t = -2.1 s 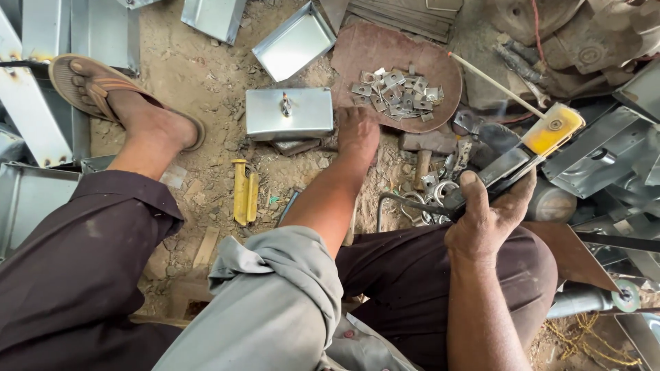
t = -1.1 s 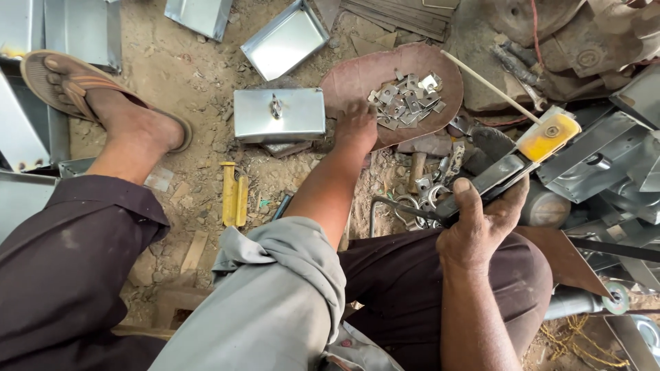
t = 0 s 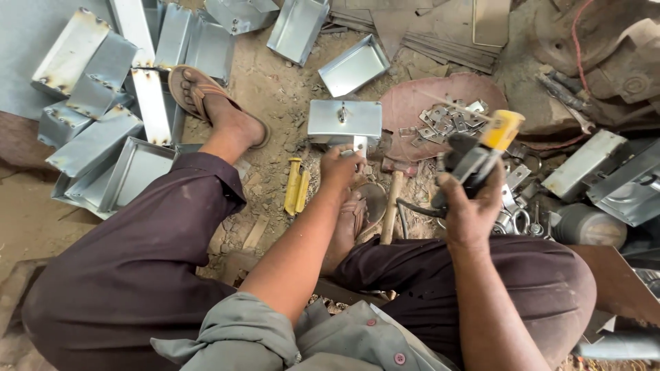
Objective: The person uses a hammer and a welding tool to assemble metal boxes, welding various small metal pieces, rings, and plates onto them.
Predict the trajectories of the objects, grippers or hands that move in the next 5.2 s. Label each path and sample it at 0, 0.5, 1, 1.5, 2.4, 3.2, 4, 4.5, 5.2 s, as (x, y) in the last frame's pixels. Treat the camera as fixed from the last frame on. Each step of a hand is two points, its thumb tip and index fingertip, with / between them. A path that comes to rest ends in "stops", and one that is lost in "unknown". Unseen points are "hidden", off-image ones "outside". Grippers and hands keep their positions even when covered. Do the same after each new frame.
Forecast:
yellow and black welding electrode holder: (483, 155) (448, 159) (438, 156) (435, 156) (433, 153) (417, 153) (418, 151) (416, 150) (364, 180)
small metal bracket with hole: (360, 145) (368, 132) (371, 133) (370, 134) hidden (369, 133) stops
left hand: (360, 158)/(356, 150) (366, 141)/(355, 139) (366, 142)/(356, 140) (365, 143)/(356, 141) (354, 135)/(352, 139) (366, 142)/(357, 140) (360, 143)/(341, 136) (365, 138)/(355, 140) (307, 155)/(303, 147)
right hand: (442, 180)/(480, 150) (417, 185)/(457, 154) (409, 180)/(447, 151) (406, 180)/(443, 150) (406, 178)/(435, 149) (393, 182)/(431, 141) (392, 179)/(430, 137) (393, 184)/(419, 149) (375, 210)/(374, 160)

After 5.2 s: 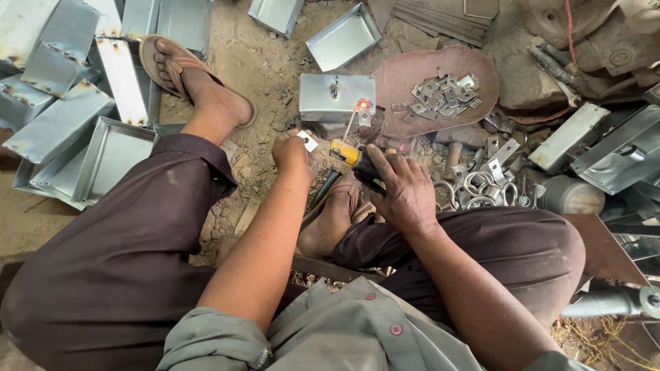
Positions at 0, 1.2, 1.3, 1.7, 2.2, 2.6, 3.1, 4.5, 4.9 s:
yellow and black welding electrode holder: (361, 164) (388, 143) (426, 130) (461, 139) (443, 113) (401, 87) (384, 86) (378, 92) (377, 93)
small metal bracket with hole: (307, 140) (307, 134) (310, 128) (319, 122) (304, 79) (320, 66) (324, 61) hidden (322, 64)
left hand: (300, 138)/(295, 130) (305, 132)/(305, 126) (308, 127)/(308, 119) (317, 123)/(310, 113) (308, 85)/(308, 79) (312, 63)/(316, 59) (309, 55)/(318, 49) (310, 56)/(314, 50) (305, 51)/(311, 48)
right hand: (373, 194)/(372, 143) (379, 170)/(401, 131) (397, 161)/(434, 117) (442, 149)/(448, 141) (417, 140)/(429, 107) (378, 118)/(419, 80) (362, 114)/(401, 73) (356, 116)/(395, 73) (357, 126)/(398, 77)

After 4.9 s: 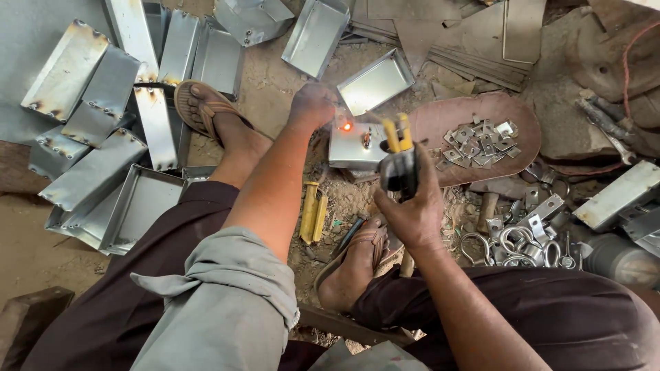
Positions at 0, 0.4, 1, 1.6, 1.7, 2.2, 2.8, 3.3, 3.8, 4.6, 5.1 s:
yellow and black welding electrode holder: (399, 160) (345, 178) (346, 184) (347, 185) (346, 180) (346, 182) (347, 179) (348, 180) (349, 177) (349, 177) (365, 164)
left hand: (327, 102)/(333, 98) (270, 130)/(264, 130) (257, 142)/(240, 150) (257, 141)/(240, 150) (257, 141)/(240, 153) (257, 139)/(238, 148) (256, 139)/(239, 150) (255, 137)/(238, 155) (255, 138)/(238, 150) stops
right hand: (376, 192)/(422, 145) (353, 205)/(358, 159) (356, 210)/(355, 167) (354, 207)/(358, 162) (351, 207)/(359, 162) (353, 208)/(356, 164) (353, 205)/(356, 168) (356, 209)/(362, 162) (356, 209)/(362, 161) (357, 206)/(360, 161) (361, 197)/(373, 159)

